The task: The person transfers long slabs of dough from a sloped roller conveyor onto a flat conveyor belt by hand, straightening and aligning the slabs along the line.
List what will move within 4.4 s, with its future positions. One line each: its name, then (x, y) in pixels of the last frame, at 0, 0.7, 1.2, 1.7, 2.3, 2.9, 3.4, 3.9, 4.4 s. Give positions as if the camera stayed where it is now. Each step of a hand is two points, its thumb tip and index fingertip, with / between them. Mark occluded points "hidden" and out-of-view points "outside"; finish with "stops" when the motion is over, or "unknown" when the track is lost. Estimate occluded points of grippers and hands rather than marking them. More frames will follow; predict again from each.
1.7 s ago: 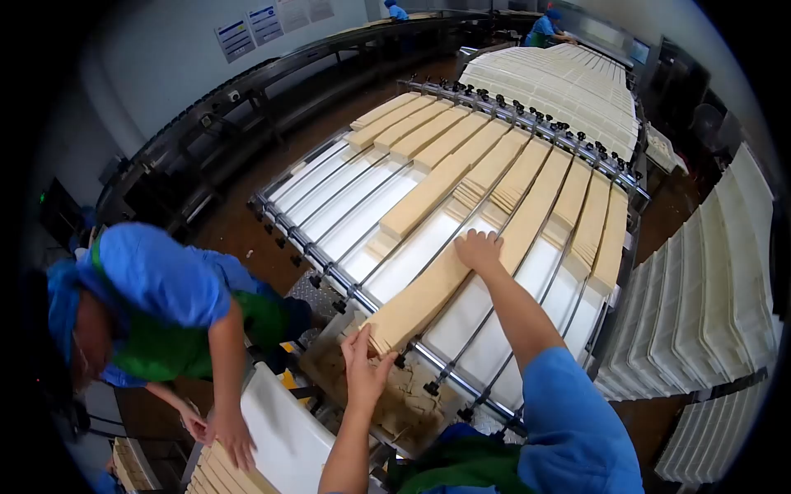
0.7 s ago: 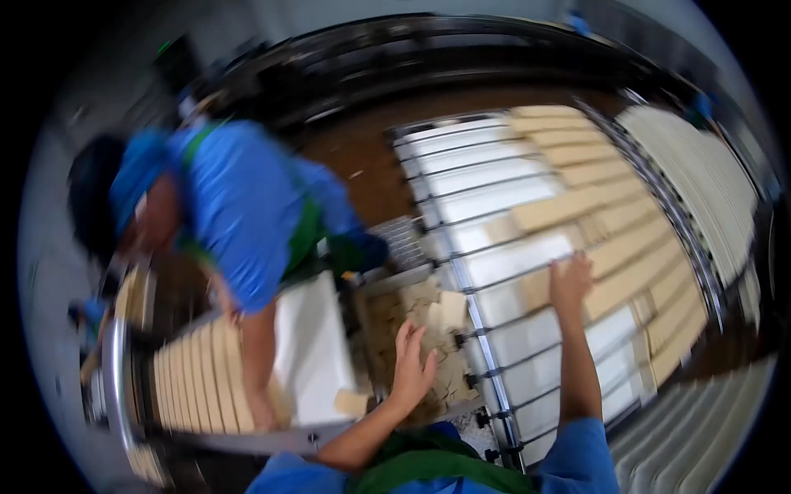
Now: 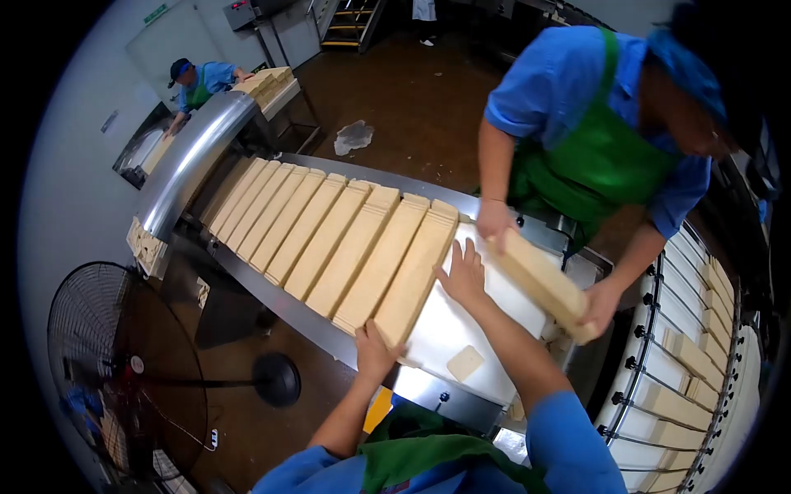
long beige dough slab: (415, 277) (525, 307) (677, 365) (682, 375) (706, 387) (691, 395) (691, 395) hidden hidden
long beige dough slab: (382, 264) (382, 264) (382, 264) (382, 264) (382, 264) (382, 264) (406, 282) (418, 274) (546, 322)
left hand: (402, 346)/(370, 320) (462, 371)/(451, 329) (633, 363)/(655, 335) (650, 367)/(668, 347) (657, 367)/(668, 359) (521, 393)/(530, 376) (392, 343)/(359, 320) (414, 339)/(379, 313) (483, 355)/(476, 319)
right hand: (437, 269)/(458, 243) (530, 272)/(561, 269) (687, 365)/(686, 378) (691, 375)/(688, 380) (685, 377)/(695, 370) outside (433, 313)/(436, 290) (421, 225)/(443, 207) (567, 295)/(596, 299)

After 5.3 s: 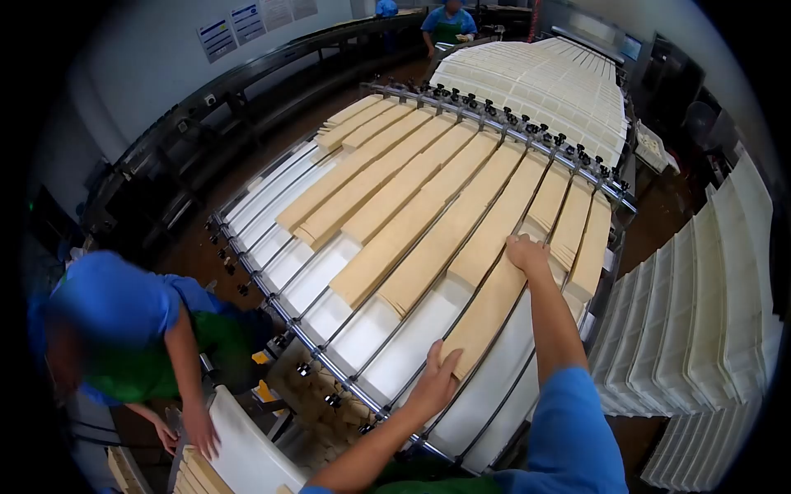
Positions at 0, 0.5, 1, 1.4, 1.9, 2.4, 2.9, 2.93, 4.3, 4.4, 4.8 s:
long beige dough slab: (487, 312) (497, 300) (470, 319) hidden hidden hidden hidden hidden hidden hidden hidden
long beige dough slab: outside outside outside (227, 493) (229, 491) (241, 468) (375, 435) (391, 435) (531, 317) (531, 317) hidden
long beige dough slab: hidden hidden outside outside outside outside outside outside outside outside (232, 481)
small dough scrap: hidden (468, 346) (291, 456) hidden hidden hidden hidden hidden hidden hidden hidden
small dough scrap: hidden hidden hidden hidden hidden hidden hidden hidden (393, 415) (333, 431) hidden
left hand: (451, 378)/(459, 349) (457, 351)/(465, 318) (291, 472)/(269, 460) outside outside outside (345, 476)/(313, 455) (360, 476)/(330, 454) (391, 429)/(381, 402) (341, 444)/(320, 425) outside
right hand: (514, 238)/(524, 239) (508, 246)/(525, 228) (322, 434)/(313, 420) outside (192, 474)/(183, 455) (218, 440)/(218, 411) (427, 374)/(464, 352) (450, 367)/(483, 347) (445, 356)/(449, 335) (388, 390)/(385, 370) (241, 460)/(227, 441)

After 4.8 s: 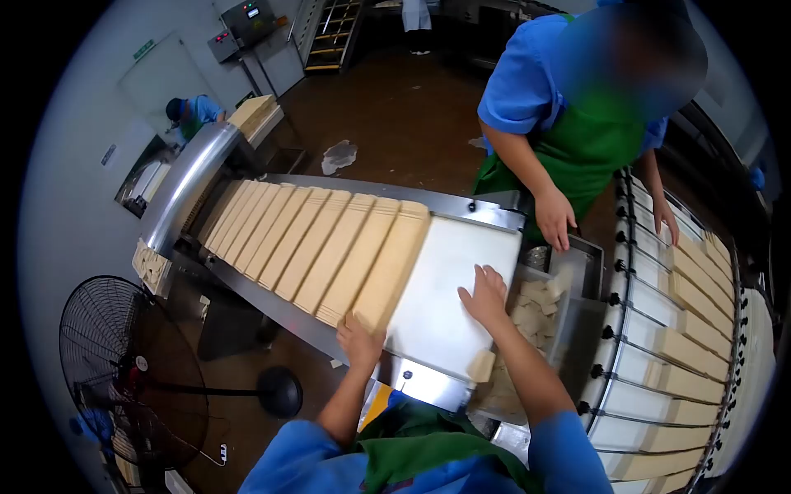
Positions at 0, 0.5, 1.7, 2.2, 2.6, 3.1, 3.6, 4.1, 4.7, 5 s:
long beige dough slab: (391, 269) (391, 300) outside outside (657, 493) (666, 487) hidden hidden hidden hidden
long beige dough slab: (341, 252) (341, 252) (341, 252) (341, 252) (341, 252) (341, 252) (384, 267) (390, 277) (594, 362) (644, 402)
small dough scrap: hidden hidden hidden hidden outside (535, 364) hidden hidden hidden hidden
left hand: (385, 332)/(354, 314) (385, 338)/(361, 321) outside outside (605, 493)/(623, 492) (512, 375)/(515, 349) (368, 332)/(340, 312) (380, 330)/(351, 307) (528, 366)/(540, 329) (600, 414)/(622, 389)
right hand: (464, 290)/(477, 267) (399, 235)/(408, 217) (639, 485)/(635, 491) (659, 479)/(652, 483) (661, 474)/(668, 477) (604, 375)/(621, 360) (420, 256)/(440, 234) (405, 232)/(428, 216) (630, 360)/(645, 372) (658, 404)/(663, 411)

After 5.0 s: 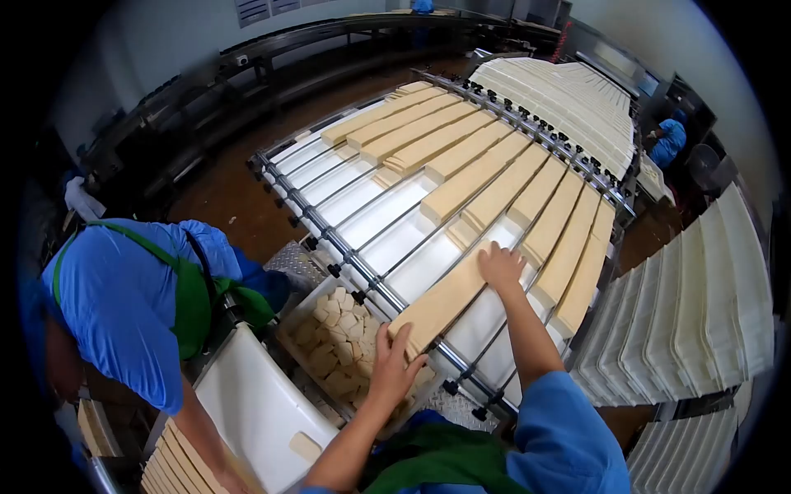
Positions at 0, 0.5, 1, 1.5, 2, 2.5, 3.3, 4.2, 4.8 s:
long beige dough slab: (442, 300) (485, 253) (440, 313) hidden hidden hidden hidden hidden hidden
long beige dough slab: (205, 470) (205, 470) (205, 470) (208, 453) (215, 456) (254, 399) (406, 277) (453, 236) (448, 248)
small dough scrap: hidden hidden hidden hidden hidden hidden hidden (356, 317) (318, 445)
left hand: (423, 356)/(408, 325) (417, 330)/(413, 309) (265, 466)/(248, 469) (254, 486)/outside (257, 480)/(240, 490) (277, 445)/(251, 441) (366, 331)/(341, 300) (358, 330)/(345, 310) (296, 449)/(273, 459)
right hand: (480, 256)/(496, 248) (472, 255)/(493, 237) (307, 395)/(290, 370) (218, 436)/(203, 415) (186, 430)/(181, 406) (245, 363)/(257, 327) (446, 226)/(459, 228) (390, 292)/(382, 283) (393, 283)/(389, 275)

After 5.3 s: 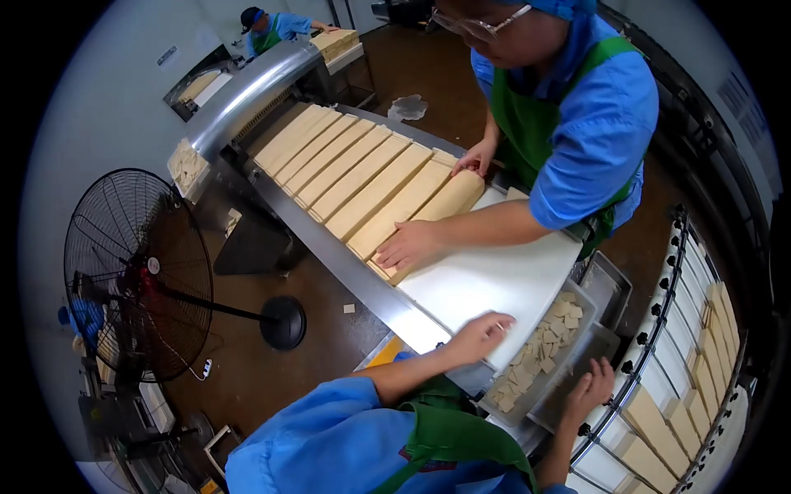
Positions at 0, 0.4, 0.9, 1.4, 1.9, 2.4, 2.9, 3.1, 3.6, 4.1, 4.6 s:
long beige dough slab: (399, 207) (407, 212) (411, 209) (467, 239) (610, 413) (615, 480) (626, 493) (618, 484) (644, 489) hidden hidden
long beige dough slab: hidden (368, 186) (368, 186) (368, 186) (368, 186) (368, 186) (368, 186) (368, 186) (368, 186) (401, 206) (407, 210)
small dough scrap: hidden hidden hidden hidden hidden hidden (557, 442) (560, 418) (454, 310) (417, 310) (417, 310)
left hand: (499, 334)/(509, 319) (368, 241)/(349, 231) (394, 258)/(370, 232) (422, 280)/(412, 248) (554, 387)/(580, 358) (574, 477)/(600, 462) (589, 473)/(608, 469) (591, 453)/(612, 448) (493, 320)/(492, 315) (363, 246)/(337, 227) (386, 245)/(361, 222)
right hand: (587, 374)/(593, 363) (460, 291)/(460, 276) (425, 177)/(444, 161) (494, 215)/(527, 216) (632, 426)/(634, 446) (631, 480)/(623, 483) (631, 477)/(633, 487) (632, 472)/(635, 484) (606, 383)/(614, 384) (433, 257)/(438, 249) (418, 169)/(442, 155)

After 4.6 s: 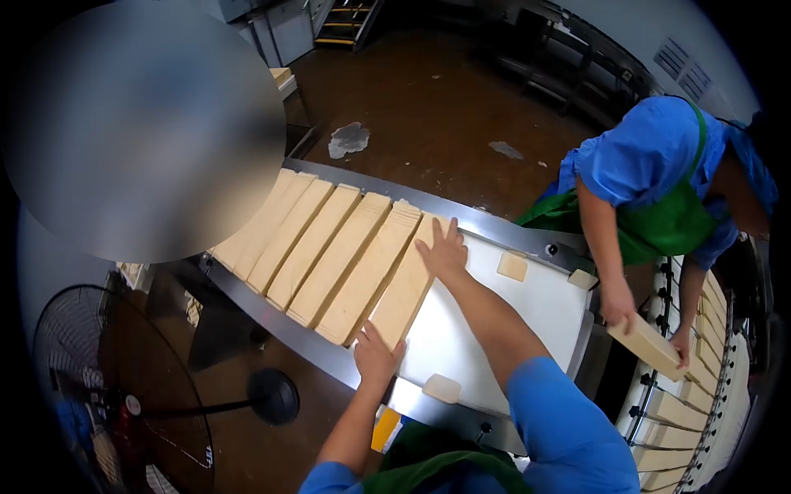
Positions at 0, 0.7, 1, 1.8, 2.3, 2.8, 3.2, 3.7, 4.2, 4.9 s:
long beige dough slab: (405, 287) (520, 332) (599, 389) (634, 488) (649, 489) (654, 488) (654, 488) hidden hidden hidden
left hand: (403, 344)/(366, 323) (483, 380)/(472, 345) (552, 408)/(558, 377) (600, 490)/outside (612, 488)/(617, 489) (575, 455)/(580, 439) (484, 456)/(486, 445) (459, 464)/(453, 450) (516, 417)/(520, 403) (401, 348)/(364, 330)
right hand: (418, 246)/(440, 222) (553, 309)/(579, 307) (635, 387)/(646, 395) (649, 475)/(644, 478) (651, 469)/(655, 476) (633, 461)/(646, 455) (598, 469)/(613, 457) (579, 462)/(592, 449) (557, 404)/(567, 382) (432, 254)/(452, 232)

